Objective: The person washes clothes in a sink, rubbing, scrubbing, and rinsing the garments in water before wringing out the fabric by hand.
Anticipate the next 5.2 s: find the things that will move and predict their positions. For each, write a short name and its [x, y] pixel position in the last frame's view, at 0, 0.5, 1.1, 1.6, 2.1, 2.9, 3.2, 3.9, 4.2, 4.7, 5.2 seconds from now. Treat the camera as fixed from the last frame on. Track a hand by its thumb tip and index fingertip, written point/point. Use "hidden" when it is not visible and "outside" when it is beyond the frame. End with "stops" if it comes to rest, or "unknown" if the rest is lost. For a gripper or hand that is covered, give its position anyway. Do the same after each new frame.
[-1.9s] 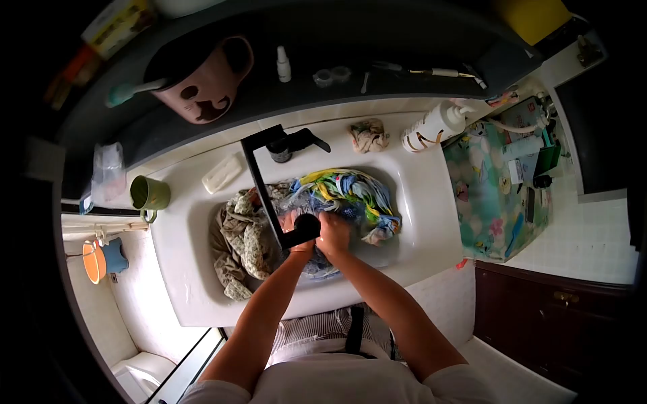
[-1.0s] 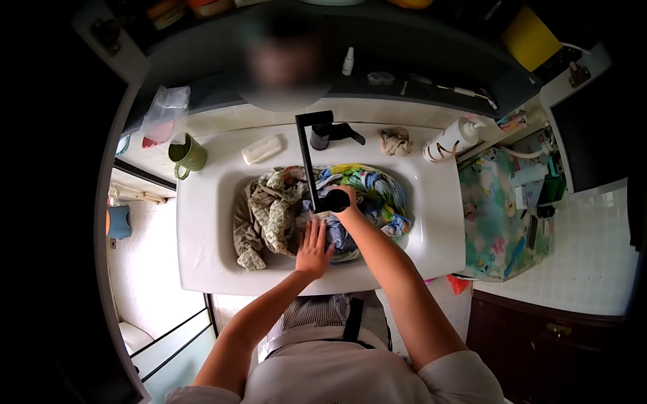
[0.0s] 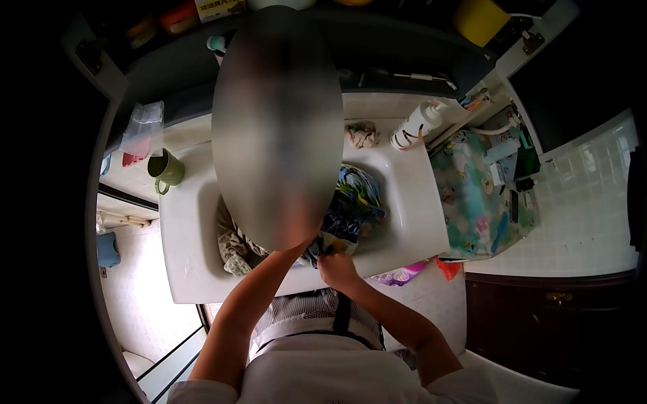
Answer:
blue and white patterned garment: [336, 230] [322, 240] [315, 232] [318, 231] [317, 223] [301, 223] [294, 226] [296, 213] [294, 212] [289, 213] [298, 221]
left hand: [323, 209]/[317, 205] [320, 215]/[320, 209] [313, 212]/[304, 212] [316, 204]/[311, 201] [323, 256]/[296, 215] [315, 250]/[309, 255] [310, 211]/[321, 219] [283, 195]/[290, 200] [285, 200]/[293, 205] [311, 202]/[321, 221] [304, 201]/[309, 214]
right hand: [321, 266]/[325, 267] [322, 203]/[327, 211] [321, 206]/[326, 211] [322, 206]/[331, 205] [328, 229]/[333, 227] [304, 242]/[304, 243] [318, 208]/[325, 219] [286, 204]/[290, 212] [300, 195]/[300, 205] [310, 204]/[318, 217] [303, 207]/[307, 215]

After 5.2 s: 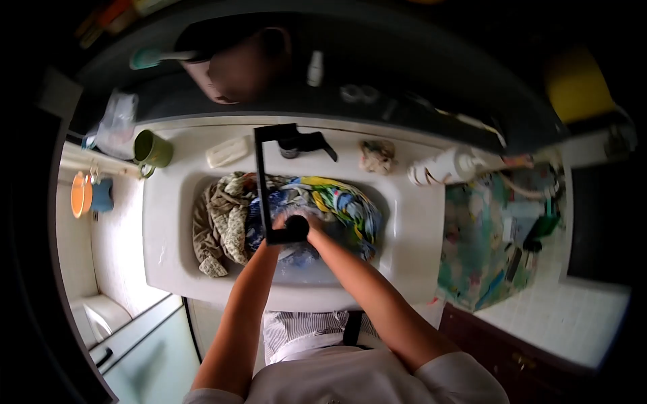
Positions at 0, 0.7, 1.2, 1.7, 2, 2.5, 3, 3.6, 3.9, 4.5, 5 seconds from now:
blue and white patterned garment: [283, 230] [293, 225] [289, 216] [288, 215] [289, 239] [286, 252] [287, 247] [329, 261] [347, 257] [327, 255] [305, 249]
left hand: [295, 211]/[296, 226] [299, 247]/[297, 261] [305, 231]/[306, 254] [304, 248]/[299, 247] [279, 222]/[276, 205] [310, 287]/[292, 289] [306, 274]/[295, 271] [299, 282]/[291, 274] [348, 289]/[315, 242] [290, 272]/[285, 262] [270, 264]/[270, 251]
right hand: [292, 217]/[295, 225] [300, 243]/[301, 260] [305, 224]/[311, 225] [308, 238]/[313, 240] [296, 212]/[298, 203] [300, 263]/[307, 260] [302, 234]/[312, 229] [386, 260]/[386, 260] [426, 263]/[420, 246] [399, 277]/[381, 246] [318, 247]/[322, 254]

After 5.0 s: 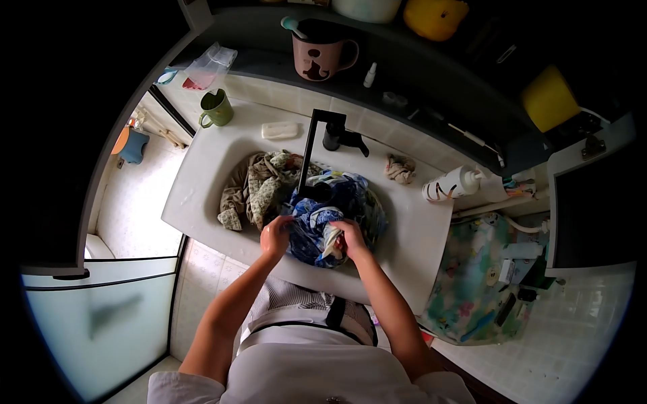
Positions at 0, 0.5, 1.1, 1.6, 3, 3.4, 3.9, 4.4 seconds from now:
blue and white patterned garment: [321, 222] [326, 225] [327, 225] [319, 229] [319, 215] [318, 217] [323, 217] [297, 215]
left hand: [287, 229]/[290, 218] [339, 199]/[325, 182] [329, 210]/[311, 194] [329, 203]/[323, 193] [318, 243]/[305, 229] [308, 242]/[303, 230] [318, 241]/[315, 218] [268, 200]/[260, 201]
right hand: [334, 222]/[336, 229] [329, 204]/[328, 218] [330, 213]/[329, 219] [330, 206]/[331, 203] [319, 236]/[329, 210] [330, 230]/[327, 210] [350, 233]/[352, 236] [328, 229]/[336, 241]

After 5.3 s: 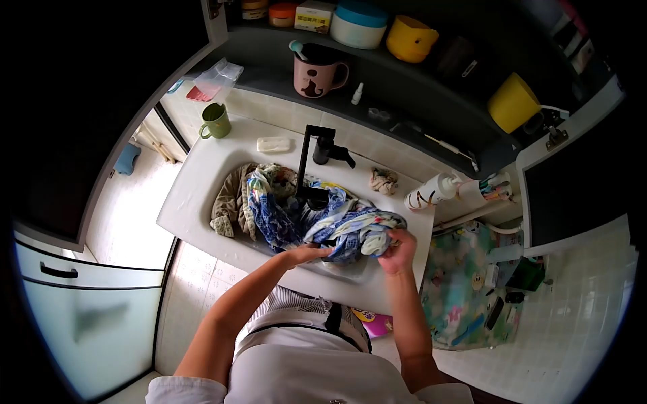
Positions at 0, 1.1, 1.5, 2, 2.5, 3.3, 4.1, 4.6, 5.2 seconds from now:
blue and white patterned garment: [321, 224] [298, 223] [306, 218] [303, 217] [305, 220] [299, 188] [300, 245] stops
green, yellow and blue print garment: [342, 197] [342, 197] [342, 197] [342, 197] [346, 209] [333, 219] [293, 213] [298, 214] [292, 216]
khaki garment with floral lining: [233, 202] [233, 202] [233, 202] [233, 202] [240, 187] [265, 168] stops
left hand: [333, 251]/[316, 244] [286, 197]/[274, 175] [310, 213]/[308, 192] [318, 203]/[318, 185] [279, 194]/[263, 183] [291, 234]/[292, 238] [223, 187]/[217, 186] [299, 208]/[297, 200] [231, 199]/[228, 191]
right hand: [390, 234]/[379, 218] [318, 218]/[333, 194] [319, 220]/[322, 200] [318, 220]/[321, 201] [346, 220]/[370, 212] [298, 247]/[295, 240] [336, 225]/[356, 214] [351, 225]/[353, 218] [345, 243]/[353, 236]

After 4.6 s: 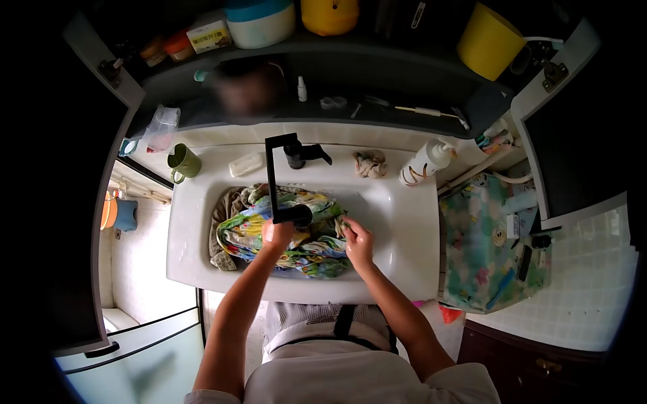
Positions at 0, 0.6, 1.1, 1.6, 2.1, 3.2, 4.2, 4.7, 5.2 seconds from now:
green, yellow and blue print garment: [288, 232] [285, 234] [280, 231] [277, 234] [286, 236] [293, 225] [300, 232] [319, 242] [325, 242]
left hand: [289, 222]/[285, 215] [222, 235]/[216, 228] [305, 224]/[318, 228] [244, 244]/[252, 240] [257, 230]/[241, 216] [299, 218]/[294, 208] [263, 212]/[251, 202] [318, 256]/[320, 246] [307, 235]/[303, 224]
right hand: [346, 227]/[346, 218] [347, 244]/[353, 234] [314, 245]/[319, 246] [319, 224]/[326, 217] [293, 229]/[301, 206] [313, 214]/[315, 208] [324, 256]/[331, 256] [286, 217]/[283, 201] [332, 238]/[324, 223]

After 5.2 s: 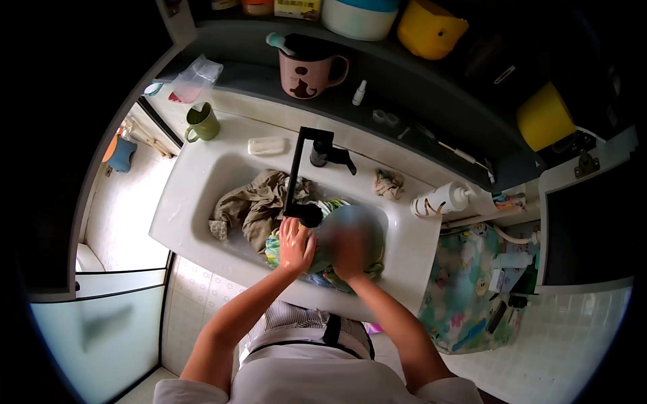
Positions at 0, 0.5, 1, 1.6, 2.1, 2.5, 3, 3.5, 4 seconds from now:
green, yellow and blue print garment: [326, 247] [327, 236] [323, 241] [325, 235] [326, 237] [325, 229] [317, 229] [322, 231] [317, 234]
left hand: [313, 237]/[312, 225] [301, 204]/[297, 209] [297, 197]/[293, 204] [318, 240]/[322, 213] [309, 275]/[314, 225] [313, 271]/[315, 246] [287, 238]/[286, 232] [329, 220]/[332, 202] [303, 225]/[301, 207]
right hand: [333, 245]/[330, 229] [318, 217]/[317, 203] [317, 209]/[317, 197] [345, 251]/[368, 250] [354, 236]/[352, 234] [305, 222]/[305, 219] [281, 226]/[285, 223] [299, 255]/[297, 241] [312, 207]/[318, 206]

